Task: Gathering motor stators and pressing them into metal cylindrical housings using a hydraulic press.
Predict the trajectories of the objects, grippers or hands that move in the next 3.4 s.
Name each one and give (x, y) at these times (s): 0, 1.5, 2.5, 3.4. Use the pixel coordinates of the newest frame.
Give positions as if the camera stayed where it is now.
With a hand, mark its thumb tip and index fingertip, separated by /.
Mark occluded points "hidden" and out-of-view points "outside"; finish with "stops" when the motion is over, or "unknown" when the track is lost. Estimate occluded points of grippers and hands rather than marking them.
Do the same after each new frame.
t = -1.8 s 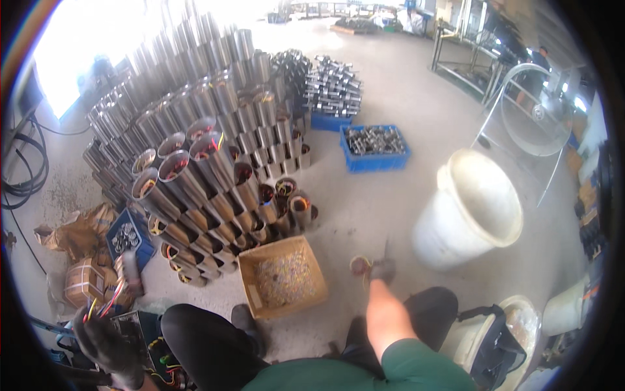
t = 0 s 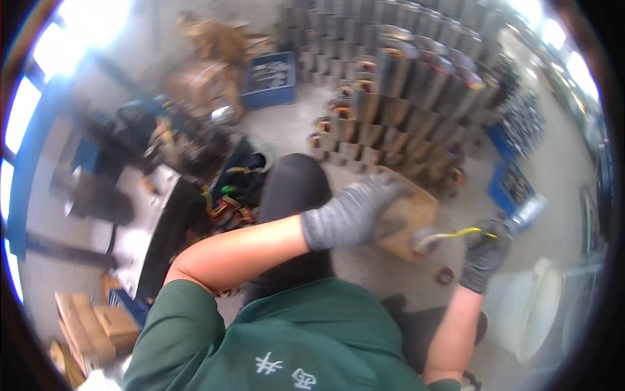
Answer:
motor stator with colored wires: (425, 240) (420, 240) (422, 247) (404, 217)
metal scissors: hidden (449, 236) (449, 230) (421, 230)
left hand: (398, 222)/(406, 192) (414, 226)/(414, 222) (419, 226)/(423, 222) (413, 206)/(412, 207)
right hand: (495, 224)/(495, 216) (431, 239)/(435, 234) (432, 240)/(433, 235) (413, 246)/(409, 236)

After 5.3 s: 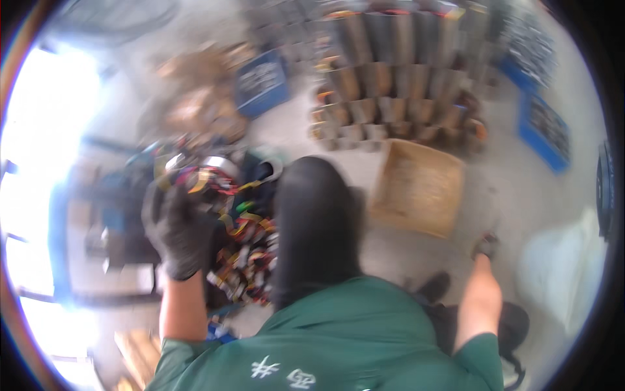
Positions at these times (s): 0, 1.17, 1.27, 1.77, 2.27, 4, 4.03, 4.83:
motor stator with colored wires: (488, 241) (480, 173) (477, 168) (440, 209) (402, 204) stops
metal scissors: (493, 230) hidden hidden (480, 191) (450, 219) (443, 210) (442, 210) (431, 210)
left hand: (186, 198)/(184, 177) (265, 184)/(267, 167) (345, 164)/(348, 140) (433, 203)/(434, 189) (406, 204)/(410, 193) (417, 201)/(420, 203) (417, 201)/(420, 203) (417, 203)/(415, 199)
right hand: (486, 233)/(486, 237) (487, 179)/(487, 180) (484, 176)/(483, 177) (470, 205)/(465, 201) (445, 200)/(448, 199) (434, 228)/(433, 219) (436, 224)/(435, 217) (426, 230)/(424, 221)

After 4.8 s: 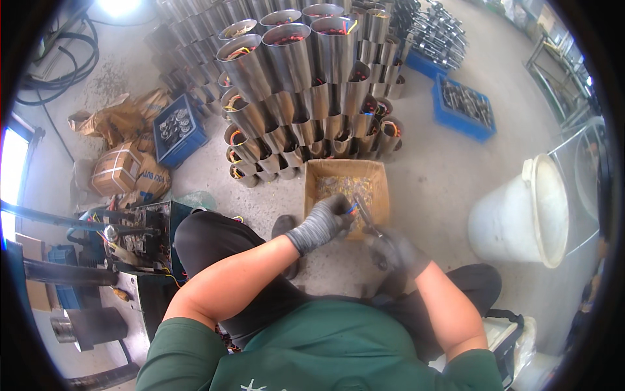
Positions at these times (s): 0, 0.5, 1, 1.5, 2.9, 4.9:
motor stator with colored wires: (339, 224) (339, 224) (345, 220) (266, 199) hidden hidden
metal scissors: (367, 220) (365, 225) (383, 227) hidden hidden hidden
left hand: (353, 217)/(349, 213) (350, 217)/(347, 216) (354, 211)/(352, 207) (216, 187)/(219, 178) (193, 316)/(187, 308) (383, 215)/(379, 225)
right hand: (368, 239)/(363, 232) (367, 234)/(361, 234) (372, 235)/(377, 227) (356, 233)/(357, 230) (361, 193)/(354, 202) (385, 225)/(374, 216)

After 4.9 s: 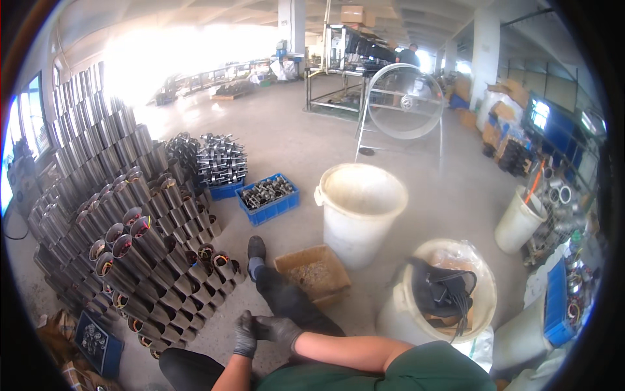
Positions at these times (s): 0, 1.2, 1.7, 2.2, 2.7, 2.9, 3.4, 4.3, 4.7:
gray work glove: (276, 330) (263, 333) stops
right hand: (260, 317)/(247, 318) (440, 302)/(440, 288) (437, 301)/(439, 283) (379, 368)/(376, 366) (368, 369)/(372, 368) (368, 362)/(372, 360) (392, 372)/(390, 369) (425, 310)/(410, 293) (442, 298)/(417, 289)

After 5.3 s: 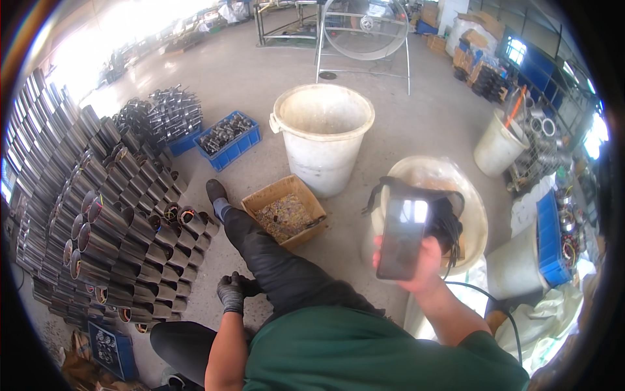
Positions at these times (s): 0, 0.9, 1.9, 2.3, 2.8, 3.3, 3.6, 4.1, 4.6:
black smartphone: (402, 237) (387, 294) (371, 310) (383, 305) (365, 298) (365, 290) (402, 316) hidden hidden
right hand: (425, 238)/(387, 225) (395, 290)/(383, 292) (386, 318)/(361, 304) (390, 316)/(373, 300) (378, 310)/(355, 294) (374, 302)/(360, 279) (408, 322)/(385, 307) (388, 308)/(378, 293) (378, 305)/(377, 296)

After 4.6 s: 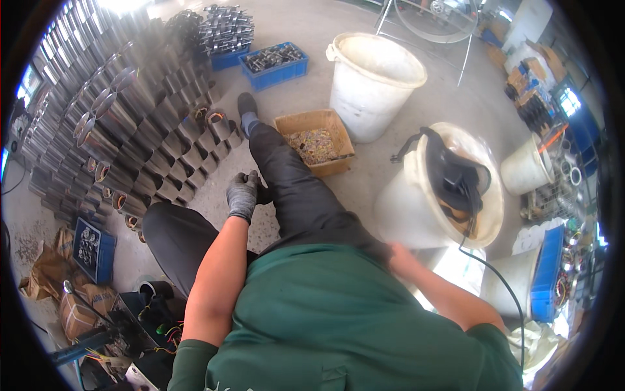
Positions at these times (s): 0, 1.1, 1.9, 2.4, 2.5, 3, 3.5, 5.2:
gray work glove: (262, 194) (260, 195) (257, 192) (201, 151) (183, 149) (164, 183) (132, 236) (148, 321)
left hand: (255, 172)/(251, 180) (251, 176)/(248, 186) (245, 175)/(245, 183) (166, 143)/(179, 145) (145, 143)/(161, 139) (126, 185)/(143, 180) (125, 247)/(117, 256) outside
right hand: (379, 257)/(379, 249) (383, 242)/(382, 234) (377, 248)/(380, 247) (333, 189)/(334, 184) (284, 160)/(279, 152) (171, 166)/(165, 166) (137, 222)/(135, 220) (128, 327)/(126, 322)

